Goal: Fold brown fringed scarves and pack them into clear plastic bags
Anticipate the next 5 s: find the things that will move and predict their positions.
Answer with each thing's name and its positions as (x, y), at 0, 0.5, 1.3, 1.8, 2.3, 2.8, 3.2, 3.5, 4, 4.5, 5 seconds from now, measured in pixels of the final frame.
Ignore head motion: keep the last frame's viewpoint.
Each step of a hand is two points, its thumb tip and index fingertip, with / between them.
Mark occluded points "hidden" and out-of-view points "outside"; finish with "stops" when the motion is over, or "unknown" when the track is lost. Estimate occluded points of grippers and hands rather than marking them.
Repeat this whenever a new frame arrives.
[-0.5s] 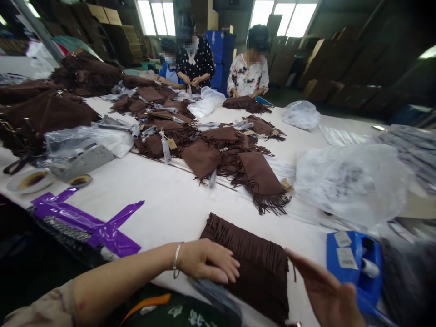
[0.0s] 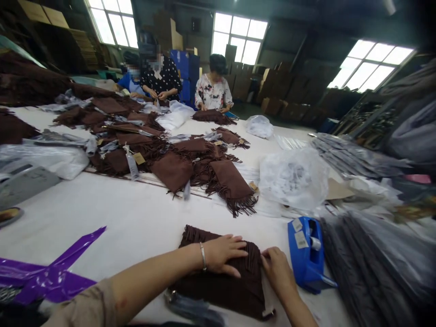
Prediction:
brown fringed scarf: (221, 272) (215, 286) stops
brown fringed scarf: (232, 183) (232, 183) (224, 164) (215, 168) stops
clear plastic bag: hidden hidden hidden (245, 176) (230, 134) (253, 215) (286, 232) (280, 232) (249, 217) (237, 223) (235, 212)
left hand: (239, 281)/(249, 254) (224, 221)/(227, 218) (202, 167)/(211, 168) (233, 188)/(233, 190) (225, 108)/(221, 115) (250, 253)/(240, 244) (249, 230)/(265, 229) (248, 210)/(260, 214) (225, 199)/(229, 198) (217, 217)/(219, 212) (183, 208)/(189, 200)
right hand: (263, 255)/(264, 258) (270, 243)/(264, 236) (271, 236)/(266, 229) (271, 236)/(266, 230) (271, 236)/(265, 231) (251, 249)/(246, 248) (266, 247)/(260, 249) (263, 253)/(258, 253) (260, 268)/(249, 268) (253, 239)/(242, 224) (279, 251)/(278, 232)

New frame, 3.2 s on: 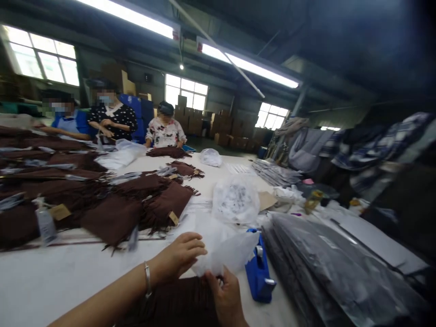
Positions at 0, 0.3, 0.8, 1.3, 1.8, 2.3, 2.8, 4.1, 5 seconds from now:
clear plastic bag: (225, 250) (220, 252) (193, 246) (185, 258) (186, 247) (192, 257) (186, 261) (187, 260) (200, 272)
left hand: (195, 260)/(207, 254) (192, 240)/(204, 241) (170, 235)/(174, 233) (164, 259)/(167, 252) (123, 262)/(133, 250) (137, 260)/(147, 245) (139, 260)/(136, 271) (133, 254)/(118, 275) (153, 240)/(152, 258)
right hand: (209, 272)/(207, 277) (206, 279)/(205, 282) (202, 296)/(196, 303) (200, 269)/(189, 256) (229, 273)/(228, 254) (230, 268)/(235, 249) (225, 271)/(228, 254) (222, 273)/(224, 251) (163, 284)/(167, 270)

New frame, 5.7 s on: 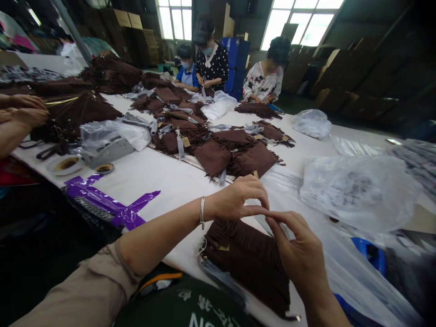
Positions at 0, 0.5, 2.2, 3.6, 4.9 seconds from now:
clear plastic bag: (324, 254) (326, 227) hidden (286, 194) (298, 185)
left hand: (270, 215)/(269, 212) (268, 201)/(267, 200) (145, 214)/(145, 220) (191, 210)/(193, 192) (256, 172)/(252, 166)
right hand: (270, 222)/(268, 216) (284, 208)/(281, 207) unknown

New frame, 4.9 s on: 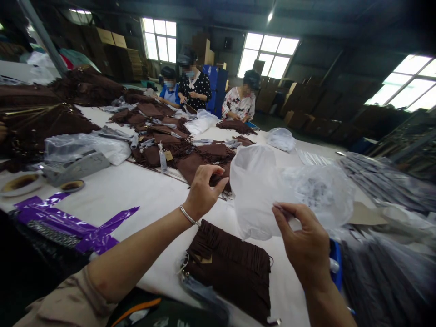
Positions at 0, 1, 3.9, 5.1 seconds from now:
clear plastic bag: (262, 191) (296, 205) hidden hidden
left hand: (229, 182)/(226, 177) (256, 207)/(250, 210) (96, 296)/(102, 293) (240, 220)/(244, 209)
right hand: (276, 212)/(277, 208) (256, 216)/(255, 208) unknown

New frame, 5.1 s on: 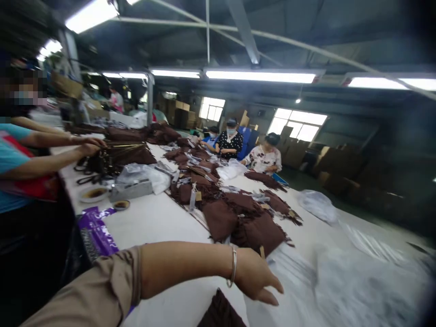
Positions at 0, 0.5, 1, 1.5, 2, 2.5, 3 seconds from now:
clear plastic bag: hidden (303, 326) (291, 309) (282, 309) (300, 311) (292, 290) (288, 295)
left hand: (277, 311)/(281, 295) (288, 320)/(289, 281) (249, 241)/(245, 243) (246, 265)/(253, 252) (259, 279)/(267, 262) (251, 273)/(257, 256) (241, 262)/(252, 246)

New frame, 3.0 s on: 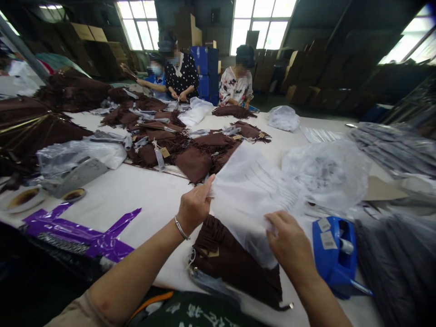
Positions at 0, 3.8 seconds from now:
clear plastic bag: (252, 200) (230, 247)
left hand: (208, 194)/(214, 177) (174, 255)/(176, 239)
right hand: (272, 227)/(267, 218) (282, 292)/(280, 274)

